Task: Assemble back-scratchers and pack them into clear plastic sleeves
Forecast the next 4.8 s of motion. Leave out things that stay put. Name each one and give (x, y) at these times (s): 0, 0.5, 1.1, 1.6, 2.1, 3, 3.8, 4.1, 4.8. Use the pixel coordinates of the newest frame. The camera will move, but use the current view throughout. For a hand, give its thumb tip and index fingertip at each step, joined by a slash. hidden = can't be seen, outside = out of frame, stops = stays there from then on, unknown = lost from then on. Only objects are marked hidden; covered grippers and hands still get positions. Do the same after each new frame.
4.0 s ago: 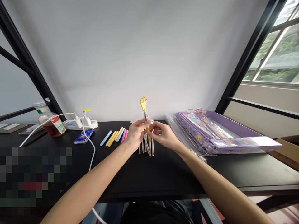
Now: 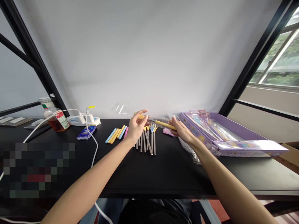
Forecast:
yellow back-scratcher with handle: (156, 122) (147, 119) (146, 119) (144, 120) (143, 120) (161, 145) (167, 162) stops
clear plastic sleeve: (135, 114) (136, 114) (138, 115) (143, 118) (147, 123) (161, 143) (171, 167) stops
left hand: (149, 115)/(148, 112) (146, 114)/(143, 110) (147, 115)/(145, 110) (149, 117)/(150, 112) (147, 117)/(146, 109) (151, 124)/(150, 118) (152, 132)/(155, 129) stops
right hand: (171, 117)/(174, 129) (168, 119)/(165, 121) (165, 130)/(167, 129) (159, 134)/(166, 132) (171, 130)/(166, 122) (171, 159)/(176, 154) (170, 132)/(168, 129) stops

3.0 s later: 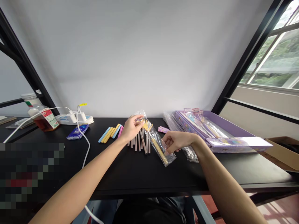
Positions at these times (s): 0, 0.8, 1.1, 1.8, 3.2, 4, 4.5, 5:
yellow back-scratcher with handle: (155, 143) (161, 160) (162, 161) (162, 161) (162, 162) (164, 164) stops
clear plastic sleeve: (155, 142) (165, 165) (166, 165) (166, 165) (165, 165) (166, 166) stops
small pink-purple label card: (163, 129) (163, 129) (164, 128) (163, 128) (153, 123) (151, 127) (149, 129) (149, 131)
left hand: (146, 123)/(145, 116) (146, 130)/(149, 127) (145, 126)/(149, 125) (145, 128)/(149, 127) (148, 121)/(147, 124) (151, 123)/(152, 124) (148, 122)/(150, 122) (147, 120)/(149, 122)
right hand: (165, 157)/(170, 152) (164, 130)/(163, 128) (166, 131)/(163, 125) (165, 129)/(164, 126) (159, 124)/(156, 123) (157, 126)/(152, 125) (154, 130)/(147, 128) (156, 127)/(152, 128)

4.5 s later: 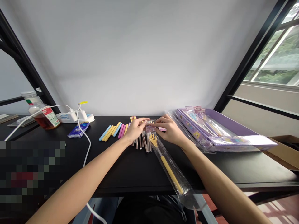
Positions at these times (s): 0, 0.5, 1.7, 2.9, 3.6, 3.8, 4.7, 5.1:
yellow back-scratcher with handle: (165, 163) (166, 163) (166, 146) (178, 107) (206, 121) (207, 123) (206, 126) (206, 126)
clear plastic sleeve: (168, 166) (168, 166) (168, 146) (178, 107) (206, 121) (207, 123) (206, 126) (206, 126)
small pink-purple label card: (151, 128) (151, 129) (142, 119) (164, 76) (195, 105) (197, 107) stops
left hand: (149, 120)/(151, 120) (149, 119)/(151, 120) (153, 124)/(145, 112) (165, 116)/(162, 117) (206, 134)/(204, 128) (203, 134)/(202, 126) (148, 122)/(144, 125) (130, 119)/(128, 124)
right hand: (156, 128)/(149, 127) (157, 125)/(154, 126) (155, 132)/(163, 126) (177, 110)/(178, 105) (208, 122)/(209, 116) (210, 123)/(209, 115) (157, 116)/(156, 115) (154, 135)/(154, 132)

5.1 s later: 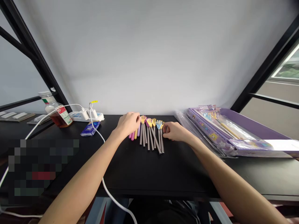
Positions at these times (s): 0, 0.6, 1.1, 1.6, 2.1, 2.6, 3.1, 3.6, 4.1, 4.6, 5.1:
telescopic metal shaft with yellow claw: hidden (169, 136) (165, 125) (161, 127) (161, 127) (165, 119) (176, 110) (183, 108) (183, 108) (181, 112) (178, 113)
yellow handle grip: (122, 133) (122, 133) (122, 133) (124, 131) (125, 129) (141, 118) (156, 125) (152, 124) (150, 125) (147, 125) (146, 124)
left hand: (140, 118)/(138, 124) (124, 127)/(127, 125) (121, 129)/(123, 125) (124, 133)/(126, 129) (131, 125)/(128, 127) (139, 119)/(138, 121) (154, 126)/(156, 125) (156, 125)/(156, 125) (157, 125)/(159, 122) (153, 124)/(151, 123) (152, 123)/(151, 124)
right hand: (165, 135)/(165, 133) (167, 134)/(167, 130) (164, 125)/(164, 121) (160, 127)/(159, 123) (160, 127)/(159, 123) (164, 119)/(169, 112) (174, 110)/(178, 107) (180, 106)/(184, 105) (179, 107)/(183, 106) (175, 113)/(179, 112) (174, 113)/(175, 114)

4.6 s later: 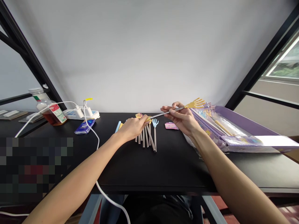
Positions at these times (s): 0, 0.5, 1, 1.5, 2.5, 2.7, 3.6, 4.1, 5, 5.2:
telescopic metal shaft with yellow claw: (176, 110) (173, 111) (175, 114) (176, 116) (169, 114) (165, 115) (165, 123) (163, 125) (161, 119) (162, 118)
left hand: (149, 121)/(147, 121) (148, 121)/(146, 122) (148, 121)/(147, 120) (151, 123)/(150, 123) (151, 121)/(149, 123) (146, 121)/(146, 123) (148, 125)/(145, 130) (149, 127)/(144, 133) (150, 123)/(149, 120) (153, 122)/(152, 121)
right hand: (170, 110)/(174, 109) (169, 110)/(170, 111) (173, 106)/(181, 118) (171, 106)/(178, 120) (176, 104)/(178, 115) (170, 109)/(171, 114) (166, 125)/(167, 130) (162, 127)/(166, 132) (164, 118)/(162, 119) (157, 121)/(157, 121)

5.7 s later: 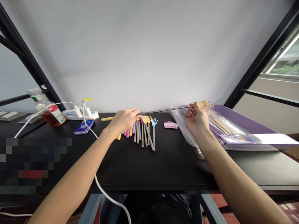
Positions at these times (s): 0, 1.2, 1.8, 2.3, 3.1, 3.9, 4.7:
telescopic metal shaft with yellow claw: (175, 109) (182, 108) (170, 115) (174, 111) (166, 118) (170, 112) (166, 118)
yellow handle grip: (113, 118) (122, 111) (140, 118) (141, 120) (142, 124) (100, 112) (142, 122)
left hand: (140, 116)/(138, 119) (139, 113)/(138, 112) (154, 119)/(151, 120) unknown
right hand: (197, 97)/(193, 106) (212, 100)/(211, 107) (169, 114)/(171, 120) (248, 108)/(245, 114) (167, 114)/(170, 125) (231, 104)/(224, 115) (168, 112)/(171, 127)

